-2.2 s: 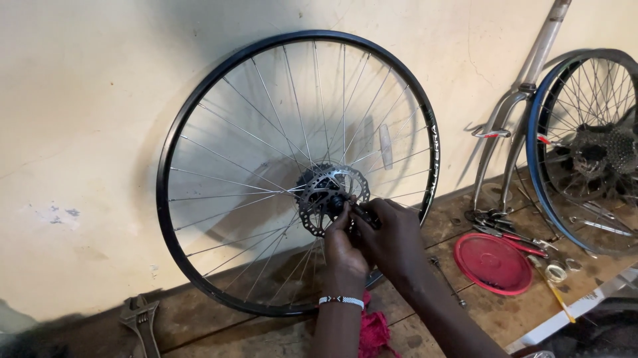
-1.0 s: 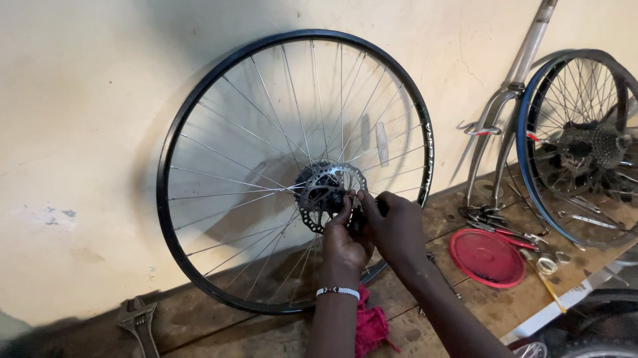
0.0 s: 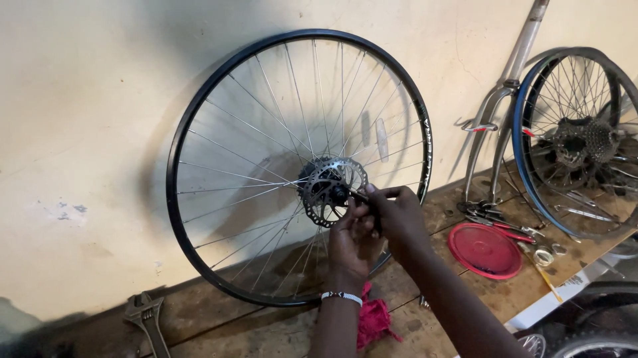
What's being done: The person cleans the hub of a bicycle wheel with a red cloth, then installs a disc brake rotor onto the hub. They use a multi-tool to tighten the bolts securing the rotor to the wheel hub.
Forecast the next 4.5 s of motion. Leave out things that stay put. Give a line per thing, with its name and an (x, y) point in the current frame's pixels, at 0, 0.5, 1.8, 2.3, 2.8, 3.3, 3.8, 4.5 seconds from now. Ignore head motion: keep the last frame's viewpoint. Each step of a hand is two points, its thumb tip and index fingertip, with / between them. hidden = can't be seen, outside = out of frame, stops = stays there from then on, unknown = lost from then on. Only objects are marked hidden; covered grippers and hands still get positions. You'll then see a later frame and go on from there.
black and silver folding multi-tool: (373, 204) (370, 198) (365, 199) (367, 201) (361, 207) (375, 198) (361, 202) (359, 200)
left hand: (353, 195)/(364, 209) (352, 199)/(368, 208) (354, 189)/(365, 195) (352, 195)/(373, 203) (352, 203)/(362, 196) (363, 196)/(366, 200) (347, 197)/(364, 201) (351, 194)/(364, 190)
right hand: (368, 185)/(379, 197) (365, 195)/(373, 195) (357, 202)/(377, 199) (372, 194)/(376, 224) (360, 190)/(373, 216) (363, 206)/(379, 196) (367, 196)/(369, 223) (353, 187)/(375, 207)

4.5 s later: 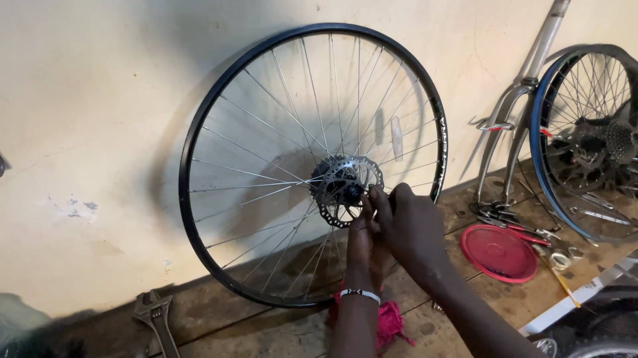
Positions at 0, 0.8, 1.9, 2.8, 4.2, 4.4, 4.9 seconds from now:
left hand: (369, 197)/(382, 193) (376, 202)/(381, 194) (371, 193)/(379, 187) (384, 214)/(379, 203) (379, 208)/(376, 202) (348, 219)/(362, 227) (324, 224)/(317, 225)
right hand: (373, 190)/(396, 211) (373, 194)/(396, 209) (391, 191)/(390, 213) (375, 216)/(385, 207) (370, 212)/(389, 207) (373, 213)/(385, 210) (381, 193)/(378, 207)

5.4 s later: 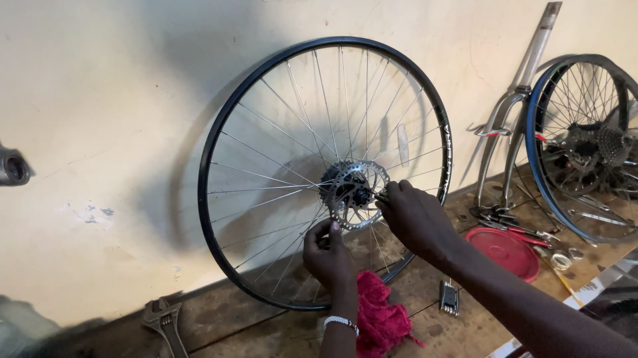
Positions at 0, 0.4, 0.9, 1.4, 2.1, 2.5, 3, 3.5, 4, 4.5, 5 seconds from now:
right hand: (384, 212)/(389, 199) (369, 192)/(392, 223) (382, 196)/(384, 221) (369, 206)/(387, 201) (365, 207)/(388, 196) (375, 191)/(386, 214) (372, 211)/(386, 196) (372, 209)/(388, 212) (376, 190)/(388, 199) (386, 211)/(387, 201) (380, 194)/(390, 199)

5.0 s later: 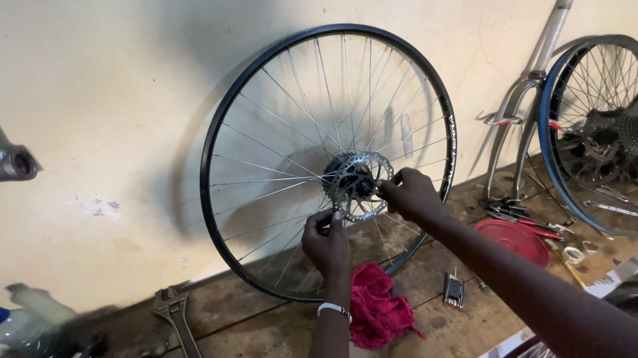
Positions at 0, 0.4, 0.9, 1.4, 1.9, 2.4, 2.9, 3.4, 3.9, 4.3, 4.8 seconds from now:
black and silver folding multi-tool: (387, 186) (380, 187) (381, 184) (390, 193) (459, 244) (528, 284) (560, 274) (546, 270) (543, 272) (554, 272) (561, 271)
left hand: (341, 216)/(333, 211) (340, 217)/(335, 212) (345, 215)/(338, 210) (340, 217)/(334, 213) (410, 249)/(413, 258) (488, 279)/(488, 282) (543, 261)/(542, 262) (538, 261)/(537, 263) (547, 270)/(547, 264) (552, 291)/(550, 269) (524, 257)/(530, 252)
right hand: (378, 187)/(389, 192) (382, 208)/(382, 198) (371, 181)/(385, 199) (385, 193)/(396, 204) (451, 241)/(452, 256) (511, 279)/(518, 287) (547, 273)/(544, 268) (534, 268)/(534, 267) (536, 269)/(535, 268) (544, 271)/(543, 270) (554, 268)/(549, 271)

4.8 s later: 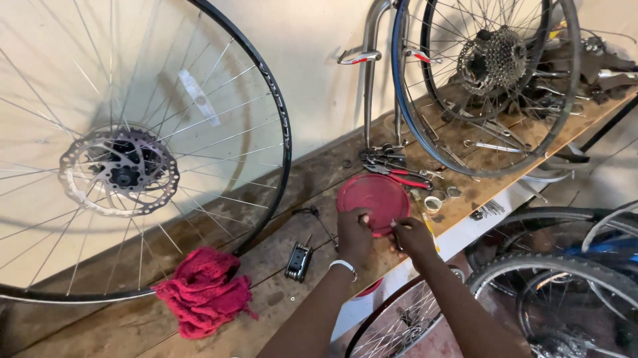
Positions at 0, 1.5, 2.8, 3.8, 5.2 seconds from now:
black and silver folding multi-tool: (401, 226) (142, 262) (104, 225) (106, 176) (92, 185)
left hand: (364, 216)/(371, 210) (127, 244)/(136, 231) (90, 212)/(103, 207) (107, 225)/(118, 221) (89, 233)/(104, 223)
right hand: (391, 224)/(394, 225) (123, 270)/(135, 251) (91, 220)/(114, 209) (106, 168)/(96, 180) (92, 188)/(84, 194)

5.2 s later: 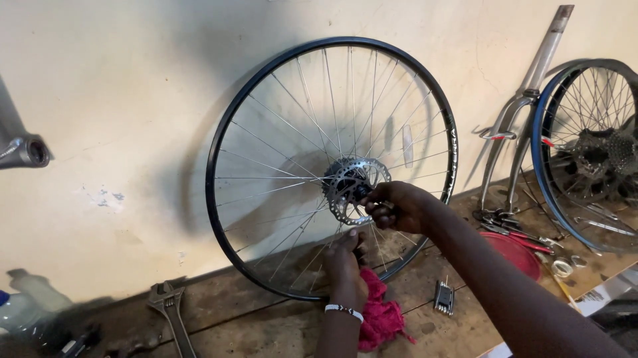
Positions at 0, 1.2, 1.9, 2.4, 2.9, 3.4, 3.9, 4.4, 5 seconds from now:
black and silver folding multi-tool: (373, 197) (394, 223) (402, 209) (400, 217) (392, 202) (386, 197) (386, 195) (386, 189) (383, 191)
left hand: (357, 233)/(356, 229) (361, 218)/(364, 219) (335, 214)/(329, 217) (337, 217)/(332, 216) (332, 215)/(330, 217) (334, 215)/(327, 219) (336, 211)/(329, 216) (341, 212)/(336, 220) (339, 216)/(347, 227)
right hand: (371, 199)/(365, 202) (378, 225)/(379, 223) (383, 204)/(389, 204) (394, 222)/(394, 221) (377, 202)/(382, 203) (375, 198)/(377, 201) (383, 193)/(379, 194) (384, 186)/(389, 187) (380, 203)/(388, 194)

